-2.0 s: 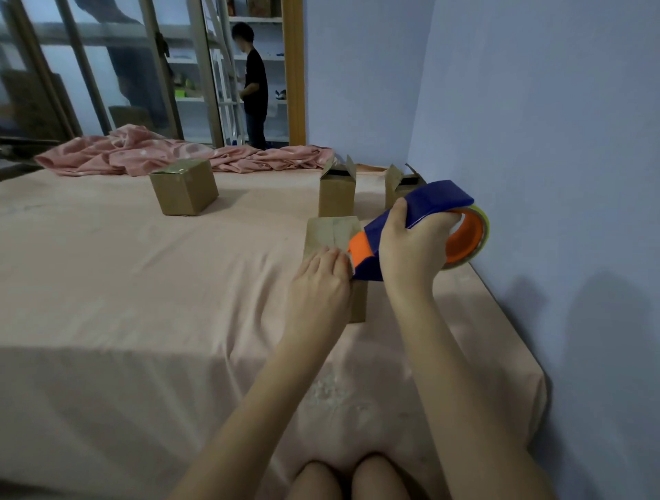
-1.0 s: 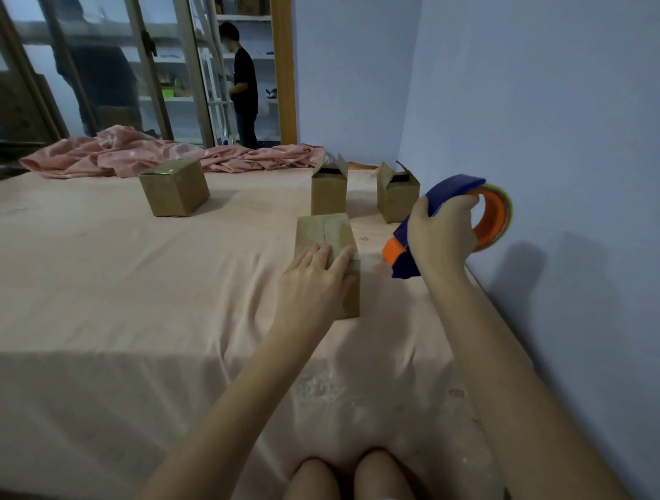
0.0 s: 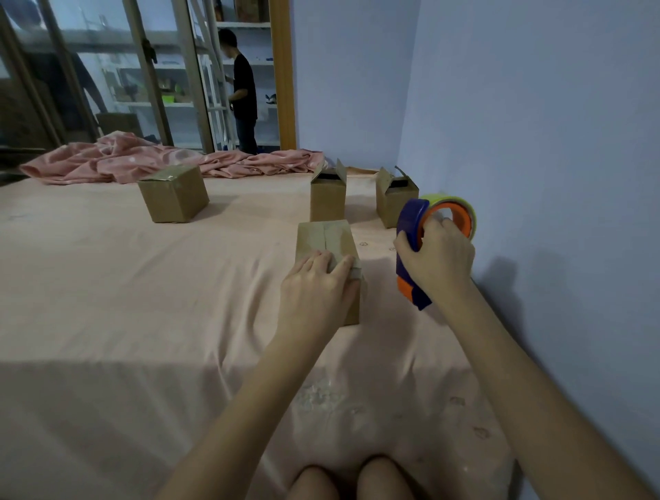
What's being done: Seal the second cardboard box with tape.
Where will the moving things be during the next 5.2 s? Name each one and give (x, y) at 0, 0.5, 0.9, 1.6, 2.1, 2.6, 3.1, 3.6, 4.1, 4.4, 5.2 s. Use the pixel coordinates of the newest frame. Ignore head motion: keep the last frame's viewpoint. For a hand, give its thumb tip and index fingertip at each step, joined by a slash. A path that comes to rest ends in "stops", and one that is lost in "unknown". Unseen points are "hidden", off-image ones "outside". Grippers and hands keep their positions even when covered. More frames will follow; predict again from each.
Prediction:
blue and orange tape dispenser: (431, 239) (398, 277) (418, 287) stops
small cardboard box: (329, 267) (329, 268) (329, 270) (331, 273) (332, 273) (329, 277) (329, 285) stops
left hand: (347, 287)/(340, 271) (347, 288)/(342, 273) (353, 272)/(342, 245) (313, 277)/(309, 247) (309, 281)/(307, 251) (316, 304)/(315, 263) (294, 296)/(293, 270) (302, 296)/(294, 269) (298, 287)/(297, 271) (308, 284)/(298, 271) (321, 269)/(313, 259)
right hand: (403, 228)/(421, 228) (421, 315)/(399, 289) (430, 306)/(443, 281) (366, 278)/(366, 242) (367, 298)/(372, 254) (358, 306)/(357, 264) (361, 297)/(366, 274) (351, 293)/(361, 277) (354, 284)/(361, 278) (345, 281)/(355, 277) (348, 269)/(341, 266)

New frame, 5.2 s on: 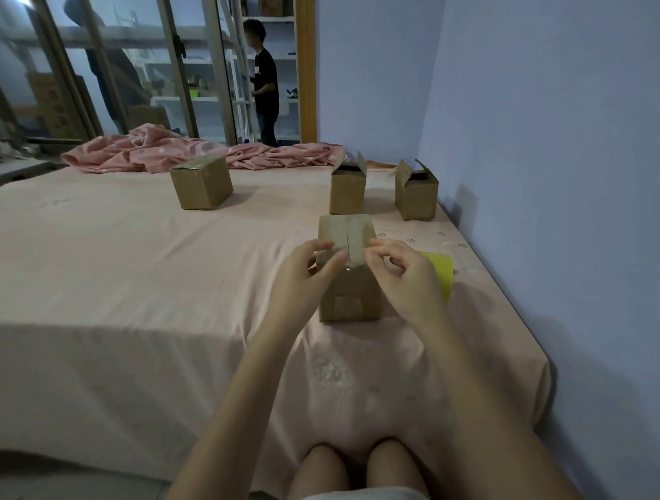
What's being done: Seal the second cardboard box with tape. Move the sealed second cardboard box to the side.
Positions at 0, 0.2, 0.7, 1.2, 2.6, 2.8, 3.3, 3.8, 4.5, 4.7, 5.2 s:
small cardboard box: (349, 267) (350, 267) (349, 267) (349, 268) (281, 208) (270, 195) (276, 179) (273, 182) stops
small cardboard box with printed flaps: (348, 186) (348, 186) (348, 186) (348, 186) (348, 186) (348, 186) (348, 186) (350, 178) (360, 130) (369, 112) (372, 198)
left hand: (342, 251)/(335, 243) (344, 265)/(336, 247) (341, 271)/(331, 247) (328, 263)/(335, 246) (306, 217)/(254, 202) (292, 201)/(246, 188) (291, 186)/(257, 172) (285, 184)/(232, 171) (330, 146)/(285, 146) (353, 111)/(327, 121) (354, 212)/(321, 170)
right hand: (368, 253)/(361, 251) (367, 262)/(366, 256) (351, 269)/(366, 258) (376, 260)/(367, 254) (319, 240)/(342, 235) (325, 219)/(349, 211) (322, 204)/(369, 191) (330, 195)/(373, 192) (362, 147)/(404, 137) (393, 146)/(402, 144) (399, 190)/(425, 146)

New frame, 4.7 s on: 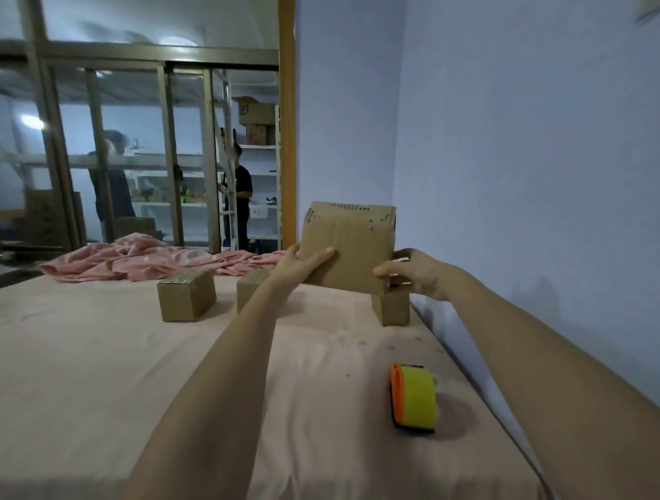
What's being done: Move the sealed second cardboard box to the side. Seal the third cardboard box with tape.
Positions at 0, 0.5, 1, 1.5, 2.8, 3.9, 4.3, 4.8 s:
blue and orange tape dispenser: (414, 397) (414, 397) (414, 397) (414, 397) (421, 390) (401, 302) (400, 305) (399, 293)
small cardboard box with printed flaps: (348, 247) (355, 322) (349, 392) (346, 397) (359, 394) (369, 384) stops
left hand: (335, 248)/(312, 249) (342, 339)/(309, 296) (341, 414)/(314, 380) (299, 356)/(300, 340) (318, 365)/(327, 368) (333, 337)/(344, 329) (333, 311)/(345, 316) (332, 295)/(346, 303)
right hand: (370, 275)/(376, 272) (379, 318)/(396, 279) (377, 371)/(385, 332) (372, 369)/(362, 350) (413, 427)/(417, 389) (441, 281)/(430, 284) (436, 290)/(425, 295) (453, 283)/(428, 283)

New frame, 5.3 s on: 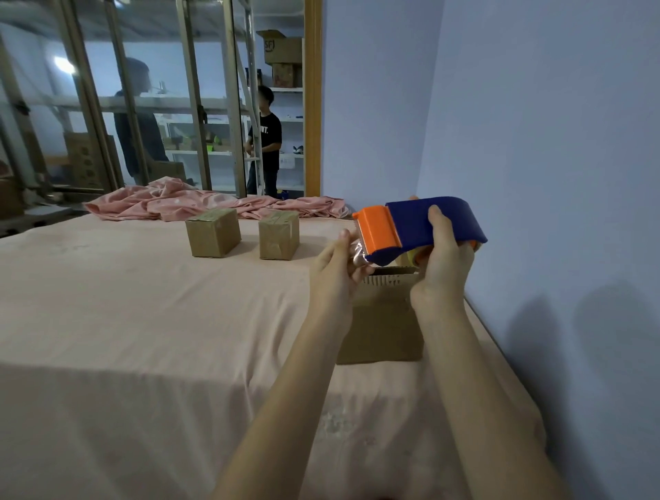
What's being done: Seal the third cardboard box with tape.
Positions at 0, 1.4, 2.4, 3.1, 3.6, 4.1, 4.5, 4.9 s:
blue and orange tape dispenser: (421, 231) (435, 229) (411, 251) (403, 245) stops
small cardboard box with printed flaps: (382, 314) (382, 314) (382, 314) (382, 314) (375, 318) (373, 318) (373, 316) (367, 318)
left hand: (346, 231)/(366, 234) (326, 244)/(333, 255) (322, 260)/(331, 272) (319, 273)/(321, 286) (320, 280)/(319, 302) (320, 308)/(314, 295) (365, 301)/(327, 280) (350, 306)/(336, 285)
right hand: (427, 209)/(444, 210) (426, 202)/(448, 205) (398, 228)/(412, 230) (381, 226)/(387, 238) (381, 227)/(390, 232) (382, 228)/(393, 234) (383, 228)/(395, 232) (380, 229)/(388, 239)

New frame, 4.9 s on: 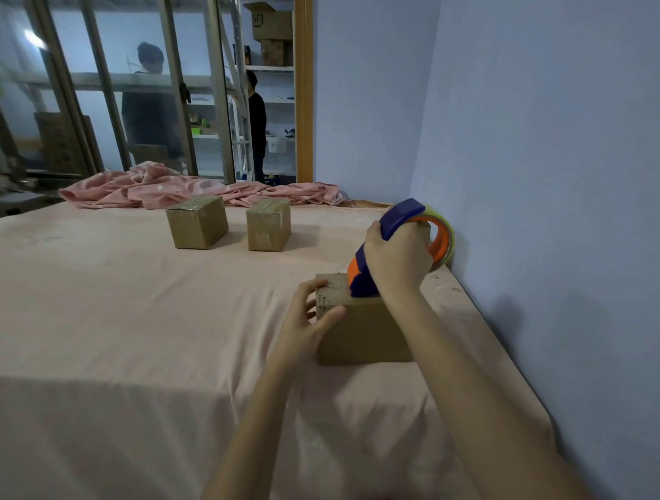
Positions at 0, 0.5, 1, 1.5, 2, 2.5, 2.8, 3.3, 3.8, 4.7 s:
blue and orange tape dispenser: (403, 243) (393, 247) (395, 249) (404, 258) (424, 248) (399, 233) (409, 239) (427, 263) (438, 241) (430, 243)
left hand: (346, 306)/(330, 283) (357, 314)/(328, 272) (368, 326)/(335, 267) (365, 322)/(339, 267) (367, 321)/(338, 267) (374, 321)/(342, 265) (391, 322)/(354, 262) (387, 321)/(351, 264) (387, 322)/(351, 266) (403, 321)/(369, 264)
right hand: (379, 220)/(387, 232) (367, 224)/(378, 230) (370, 224)/(386, 227) (392, 231)/(403, 236) (408, 219)/(415, 227) (359, 218)/(377, 219) (366, 231)/(389, 222) (412, 237)/(437, 239) (407, 222)/(426, 222) (396, 225)/(410, 226)

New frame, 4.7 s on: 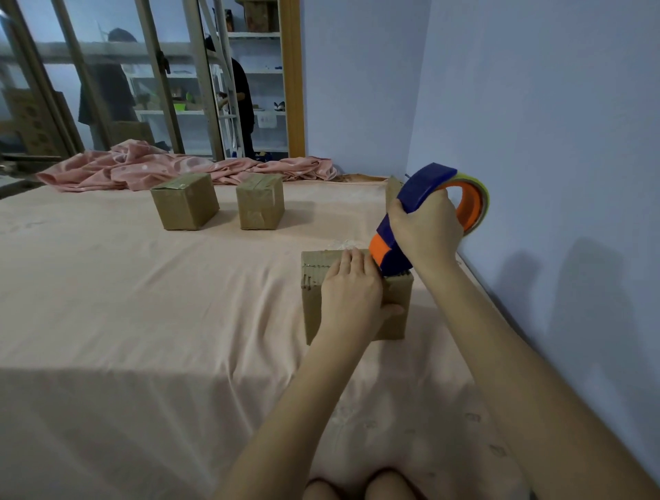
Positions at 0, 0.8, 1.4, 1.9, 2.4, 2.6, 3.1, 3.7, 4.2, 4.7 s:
blue and orange tape dispenser: (431, 213) (477, 224) (465, 260) (439, 263) (450, 236) (450, 231) (453, 226) (460, 241) (434, 222) (435, 286)
small cardboard box with printed flaps: (357, 295) (356, 294) (355, 294) (326, 296) stops
left hand: (404, 297)/(367, 238) (404, 295)/(369, 239) (404, 297)/(383, 233) (396, 296)/(374, 238) (394, 294)/(372, 237) (394, 294)/(372, 238) (392, 292)/(371, 238) (391, 292)/(373, 237) (387, 288)/(380, 241) (386, 288)/(381, 252)
right hand: (395, 196)/(410, 197) (459, 199)/(473, 198) (458, 233)/(469, 238) (433, 237)/(449, 246) (438, 211)/(448, 214) (438, 207)/(451, 207) (436, 205)/(445, 201) (428, 237)/(439, 234) (406, 236)/(434, 254) (443, 320)/(438, 311)

